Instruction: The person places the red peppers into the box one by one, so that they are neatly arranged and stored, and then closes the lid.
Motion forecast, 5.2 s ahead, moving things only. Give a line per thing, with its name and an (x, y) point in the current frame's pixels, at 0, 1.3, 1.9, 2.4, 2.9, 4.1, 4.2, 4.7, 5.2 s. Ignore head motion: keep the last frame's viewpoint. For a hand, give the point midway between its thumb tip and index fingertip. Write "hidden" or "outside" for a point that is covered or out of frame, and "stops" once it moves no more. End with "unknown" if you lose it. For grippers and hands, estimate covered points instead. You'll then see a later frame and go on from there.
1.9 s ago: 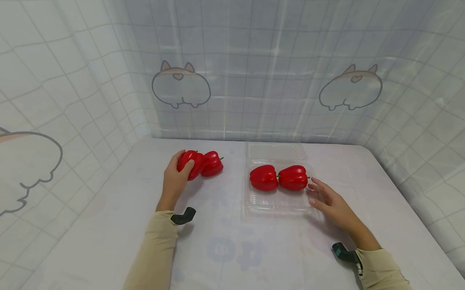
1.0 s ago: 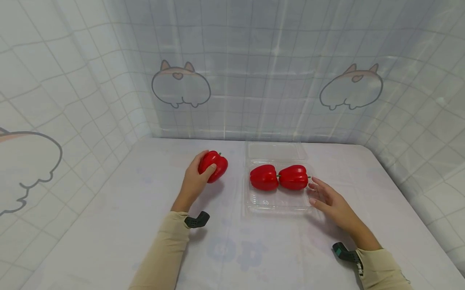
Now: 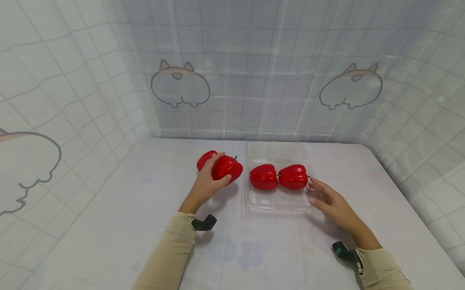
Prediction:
red bell pepper: (227, 170) (250, 173) (266, 177) (278, 180) (287, 186) (294, 193) stops
left hand: (221, 167) (246, 170) (263, 174) (276, 179) (283, 185) (291, 192) stops

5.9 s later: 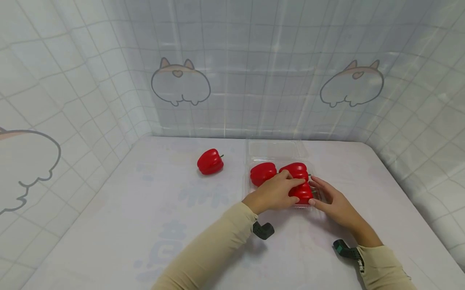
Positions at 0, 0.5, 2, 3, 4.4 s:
left hand: (297, 192) (299, 192) (216, 157) (203, 157) (206, 162)

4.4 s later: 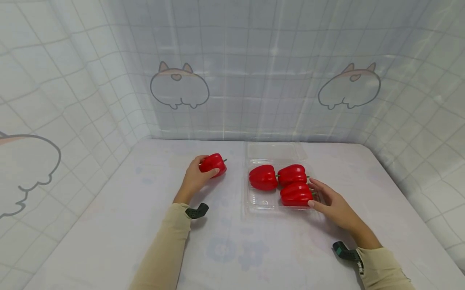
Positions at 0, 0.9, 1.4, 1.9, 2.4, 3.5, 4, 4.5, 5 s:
red bell pepper: (213, 166) (228, 168) (236, 168) (250, 173) (261, 180) (266, 189) stops
left hand: (205, 165) (221, 167) (232, 166) (247, 172) (258, 181) (267, 190) stops

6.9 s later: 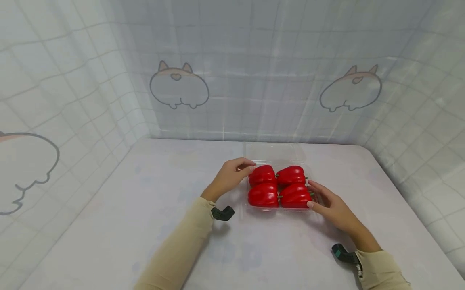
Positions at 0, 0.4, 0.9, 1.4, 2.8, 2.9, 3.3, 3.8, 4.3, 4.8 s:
left hand: (248, 168) (237, 156) (240, 152) (241, 143) (242, 144) (245, 150) (248, 170) (246, 180) (242, 186) (238, 189)
right hand: (302, 194) (302, 194) (301, 194) (301, 194) (299, 190) (301, 190) (311, 186) (316, 185) (313, 192) (312, 197)

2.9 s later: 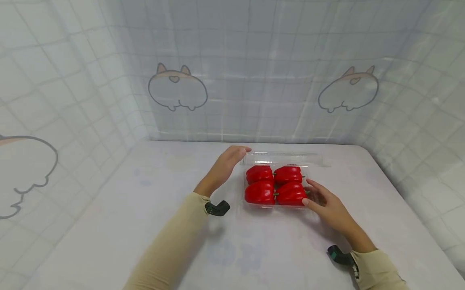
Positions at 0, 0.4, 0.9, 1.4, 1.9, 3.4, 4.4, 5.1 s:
left hand: (243, 152) (247, 172) (245, 182) (241, 188) (237, 191) stops
right hand: (300, 191) (310, 187) (315, 186) (312, 193) (311, 198) (311, 197) (311, 198) (311, 202)

